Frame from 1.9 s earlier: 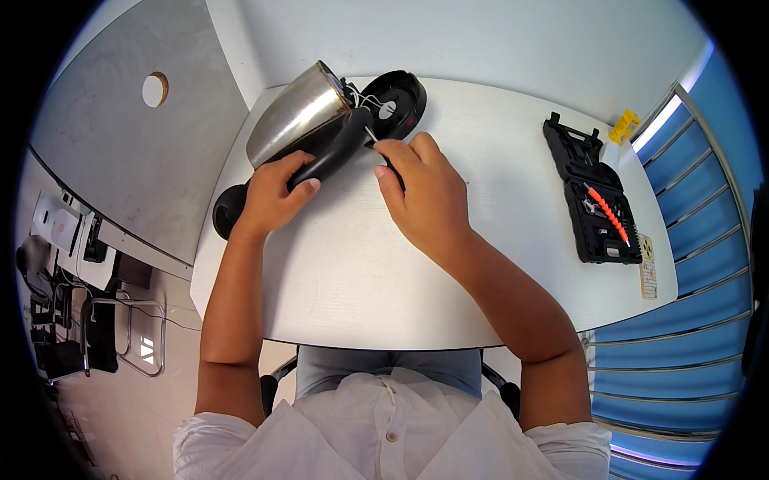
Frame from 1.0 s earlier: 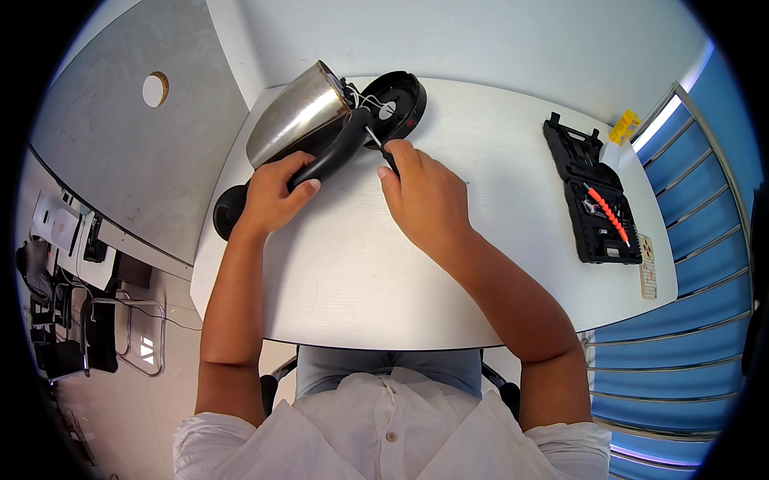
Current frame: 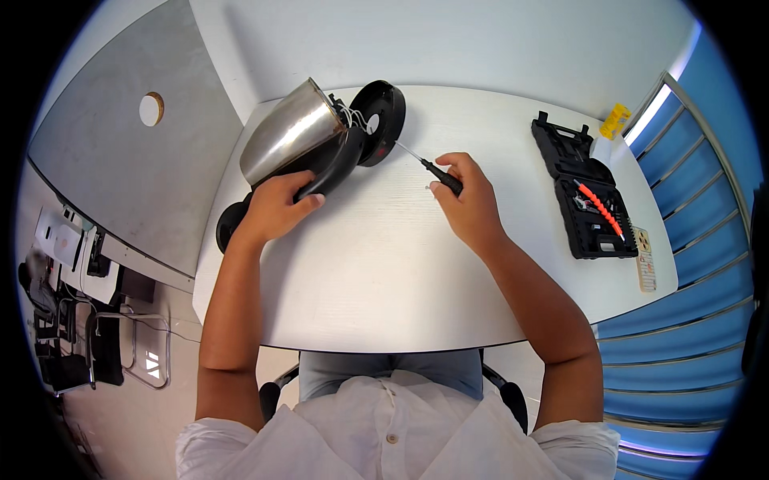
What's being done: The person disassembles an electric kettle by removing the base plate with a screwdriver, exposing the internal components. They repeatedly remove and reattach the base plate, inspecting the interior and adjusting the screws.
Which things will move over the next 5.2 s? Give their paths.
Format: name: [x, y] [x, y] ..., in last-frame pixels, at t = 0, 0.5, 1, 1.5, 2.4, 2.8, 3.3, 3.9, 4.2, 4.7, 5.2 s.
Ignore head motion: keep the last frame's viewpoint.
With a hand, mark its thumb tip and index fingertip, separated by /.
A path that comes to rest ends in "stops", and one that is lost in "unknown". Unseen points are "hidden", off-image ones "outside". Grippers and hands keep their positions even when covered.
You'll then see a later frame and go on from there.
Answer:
stainless steel electric kettle: [294, 142] [304, 153] [324, 136] [289, 138] [289, 138] [294, 139] [294, 143] [296, 143] [299, 145] [305, 149] [314, 161]
round black kettle base plate: [379, 121] [390, 126] [408, 145] [384, 149] [369, 113] [373, 111] [375, 113] [375, 113] [375, 113] [380, 114] [390, 120]
black-handled screwdriver: [433, 169] [432, 168] [439, 167] [401, 206] [399, 149] [388, 146] [369, 153] [374, 151] [378, 159] [390, 156] [396, 184]
left hand: [319, 204]/[311, 195] [357, 233]/[334, 233] [323, 229]/[306, 211] [320, 227]/[303, 208] [316, 215]/[298, 191] [331, 220]/[320, 171] [328, 220]/[336, 170] [329, 222]/[334, 177] [331, 226]/[336, 181] [342, 231]/[330, 206] [337, 257]/[329, 233]
right hand: [435, 184]/[438, 165] [437, 185]/[430, 167] [442, 183]/[435, 164] [418, 210]/[405, 202] [388, 173]/[377, 158] [377, 169]/[371, 156] [373, 170]/[361, 151] [379, 168]/[371, 153] [384, 170]/[373, 156] [384, 175]/[378, 162] [393, 191]/[388, 189]

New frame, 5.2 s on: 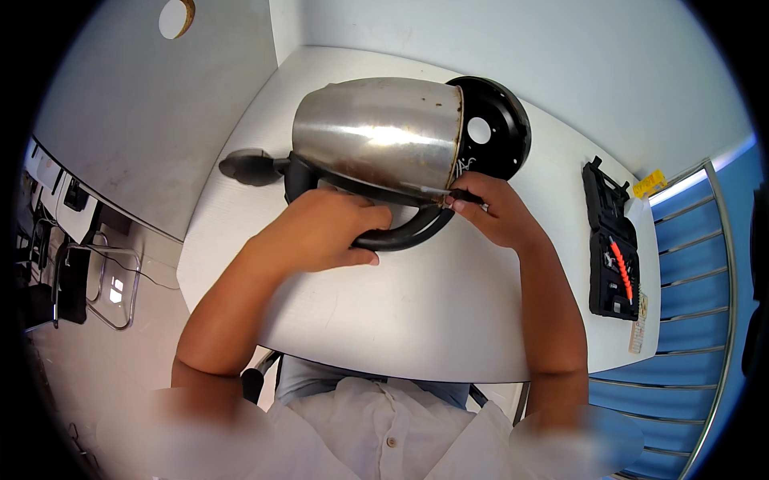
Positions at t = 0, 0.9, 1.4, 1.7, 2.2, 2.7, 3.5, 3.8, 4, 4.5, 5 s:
stainless steel electric kettle: [376, 139] [371, 133] [371, 130] [368, 128] [369, 126] [369, 119] [360, 132] [359, 136] stops
round black kettle base plate: [491, 127] [485, 172] stops
black-handled screwdriver: [461, 196] [467, 185] [466, 182] [462, 176] [466, 175] [446, 177] [444, 194] [448, 196] [442, 208] [445, 203] [442, 194]
left hand: [377, 265]/[372, 234] [381, 260]/[375, 229] [389, 251]/[373, 220] [389, 240]/[370, 212] [389, 233]/[375, 208] [386, 232]/[354, 206] [414, 242]/[380, 226] [418, 244]/[384, 229] [419, 249]/[386, 231] [418, 250]/[388, 231] [417, 243]/[392, 227]
right hand: [456, 203]/[450, 197] [454, 193]/[448, 184] [456, 192]/[447, 177] [451, 188]/[446, 178] [456, 189]/[453, 177] [430, 193]/[430, 166] [436, 209]/[428, 195] [435, 211]/[434, 198] [433, 223]/[437, 206] [434, 216]/[438, 199] [436, 209]/[436, 196]

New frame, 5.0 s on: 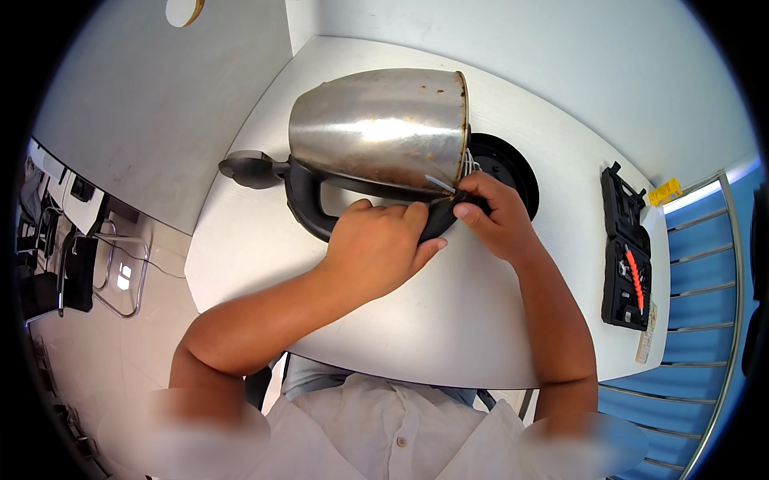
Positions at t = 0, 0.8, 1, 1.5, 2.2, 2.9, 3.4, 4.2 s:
stainless steel electric kettle: [379, 136] [376, 132] [373, 119] [390, 86] [375, 112] [404, 113] [405, 99] [391, 106]
round black kettle base plate: [502, 174] [502, 174] [502, 174] [502, 174] [523, 170] [497, 173] [502, 171] [480, 182]
black-handled screwdriver: [461, 196] [477, 180] [503, 175] [499, 219] [566, 139] [533, 130] [541, 148] [514, 155]
left hand: [434, 245]/[408, 228] [431, 235]/[405, 222] [414, 217]/[384, 203] [400, 128]/[364, 142] [379, 62]/[347, 80] [433, 26]/[392, 44] outside/[362, 20] outside/[362, 23]
right hand: [454, 210]/[455, 197] [468, 192]/[463, 177] [482, 184]/[480, 172] [485, 240]/[508, 207] [553, 164]/[547, 135] [517, 132]/[522, 115] [526, 151]/[520, 102] [495, 147]/[499, 108]

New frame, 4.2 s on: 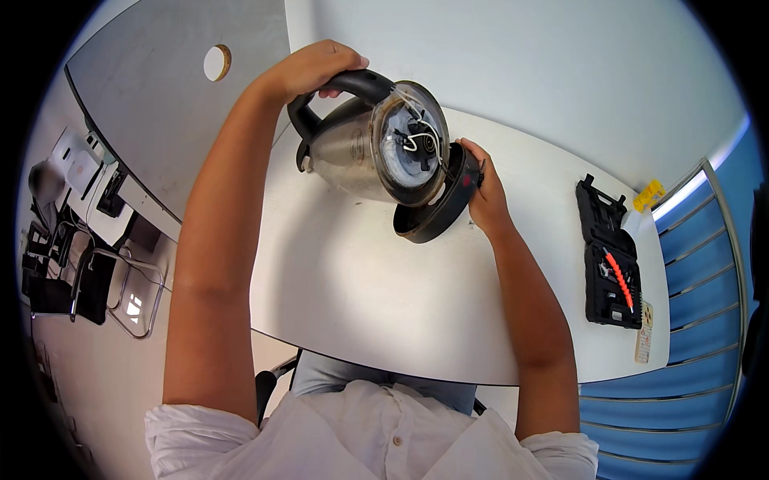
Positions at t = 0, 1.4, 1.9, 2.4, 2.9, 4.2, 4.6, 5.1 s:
stainless steel electric kettle: [373, 146] [366, 134] [365, 145] [361, 147] [359, 144] [350, 142] [338, 140] [311, 135]
round black kettle base plate: [443, 198] [465, 133] [452, 133] [423, 148] [432, 138] [418, 141] [410, 145] [381, 167]
black-handled screwdriver: [479, 178] [508, 121] [498, 100] [453, 126] [418, 204] [411, 231] [391, 234] [363, 258]
left hand: [366, 61]/[349, 86] [360, 53]/[345, 79] [373, 62]/[350, 84] [395, 66]/[369, 85] [390, 61]/[376, 80] [372, 53]/[364, 75] [355, 54]/[347, 73] [287, 88]/[288, 105]
right hand: [464, 173]/[462, 141] [491, 117]/[481, 112] [468, 96]/[458, 70] [444, 124]/[439, 82] [395, 198]/[417, 139] [400, 208]/[400, 174] [385, 214]/[380, 184] [377, 227]/[345, 216]

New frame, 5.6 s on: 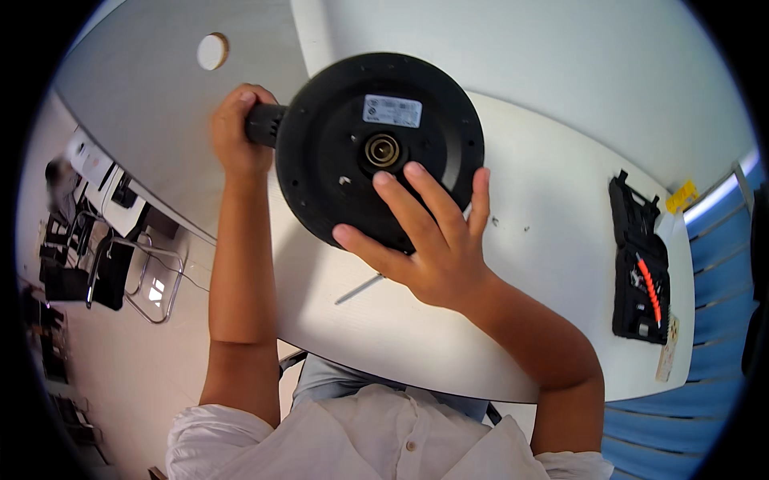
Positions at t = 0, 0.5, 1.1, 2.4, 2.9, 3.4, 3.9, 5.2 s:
stainless steel electric kettle: [269, 127] [273, 153] [289, 152] [296, 153] [300, 154] [289, 154] [289, 157] [301, 161]
round black kettle base plate: [380, 152] [371, 163] [383, 172] [385, 169] [388, 170] [378, 171] [380, 175] [393, 189]
black-handled screwdriver: [365, 286] [365, 297] [378, 309] [437, 294] [439, 291] [429, 293] [426, 299] [424, 320]
left hand: [241, 95]/[267, 109] [244, 129]/[267, 139] [269, 124]/[289, 141] [275, 123]/[295, 141] [277, 124]/[297, 142] [273, 124]/[291, 143] [274, 125]/[293, 144] [279, 129]/[297, 150]
right hand: [365, 239]/[341, 227] [366, 250]/[338, 243] [369, 252]/[355, 264] [403, 253]/[408, 253] [409, 273]/[411, 242] [402, 273]/[401, 244] [397, 277]/[401, 253] [402, 296]/[404, 274]

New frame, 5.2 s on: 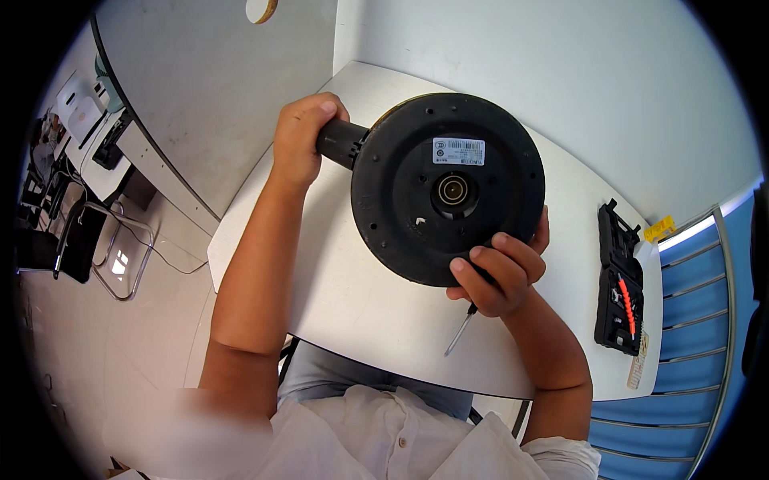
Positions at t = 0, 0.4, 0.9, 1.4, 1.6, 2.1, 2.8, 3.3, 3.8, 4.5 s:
stainless steel electric kettle: [341, 143] [335, 140] [339, 140] [447, 160] [441, 154] [425, 134] [413, 127] [410, 129] [419, 130] [423, 132]
round black kettle base plate: [448, 190] [440, 185] [461, 183] [536, 176] [527, 143] [445, 55] [422, 43] [431, 43] [439, 52] [442, 53]
black-handled screwdriver: [467, 317] [460, 310] [469, 316] [555, 275] [570, 249] [532, 97] [488, 101] [451, 101] [510, 124] [510, 127]
left hand: [326, 104]/[336, 131] [324, 102]/[337, 127] [321, 100]/[334, 124] [367, 107]/[374, 135] [362, 104]/[370, 133] [322, 80]/[341, 104] [315, 71]/[344, 106] [329, 73]/[349, 108] stops
right hand: [447, 294]/[449, 272] [437, 281]/[439, 262] [444, 275]/[452, 263] [537, 254]/[552, 226] [547, 221]/[557, 187] [509, 89]/[512, 65] [465, 99]/[444, 76] [439, 109]/[433, 78] [476, 133]/[454, 98] [469, 133]/[453, 89]

